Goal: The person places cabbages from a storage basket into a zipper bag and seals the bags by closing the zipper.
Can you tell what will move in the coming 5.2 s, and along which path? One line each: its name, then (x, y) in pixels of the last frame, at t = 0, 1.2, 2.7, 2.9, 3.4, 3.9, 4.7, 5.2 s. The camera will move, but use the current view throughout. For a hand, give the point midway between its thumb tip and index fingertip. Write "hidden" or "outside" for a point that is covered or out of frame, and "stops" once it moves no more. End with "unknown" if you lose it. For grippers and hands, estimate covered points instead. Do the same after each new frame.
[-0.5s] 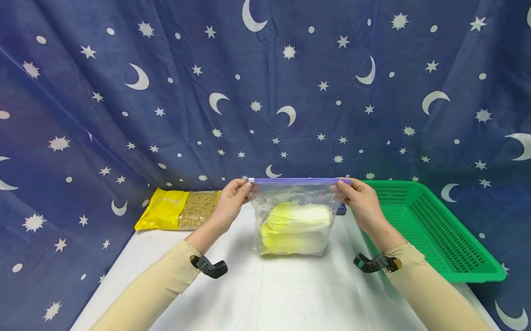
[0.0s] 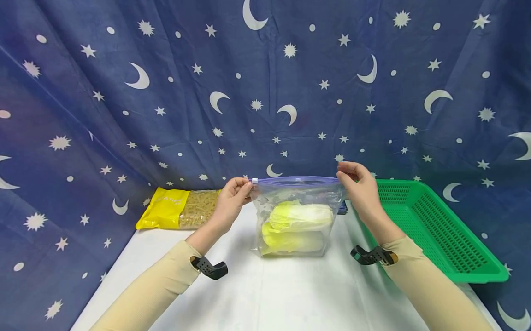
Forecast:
right hand: (336, 168) (256, 184) (267, 186) (266, 187) (277, 187) (293, 186) (309, 188) (322, 189)

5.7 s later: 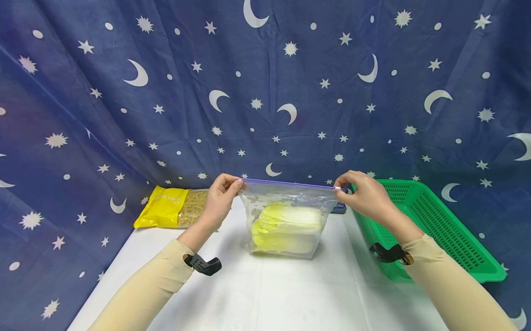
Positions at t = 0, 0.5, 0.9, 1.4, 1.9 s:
clear zipper bag containing cabbages: (287, 219) (286, 219) (283, 215) (278, 191) (276, 211)
left hand: (240, 182) (239, 181) (237, 176) (232, 164) (228, 203)
right hand: (335, 190) (332, 192) (326, 184) (319, 169) (322, 206)

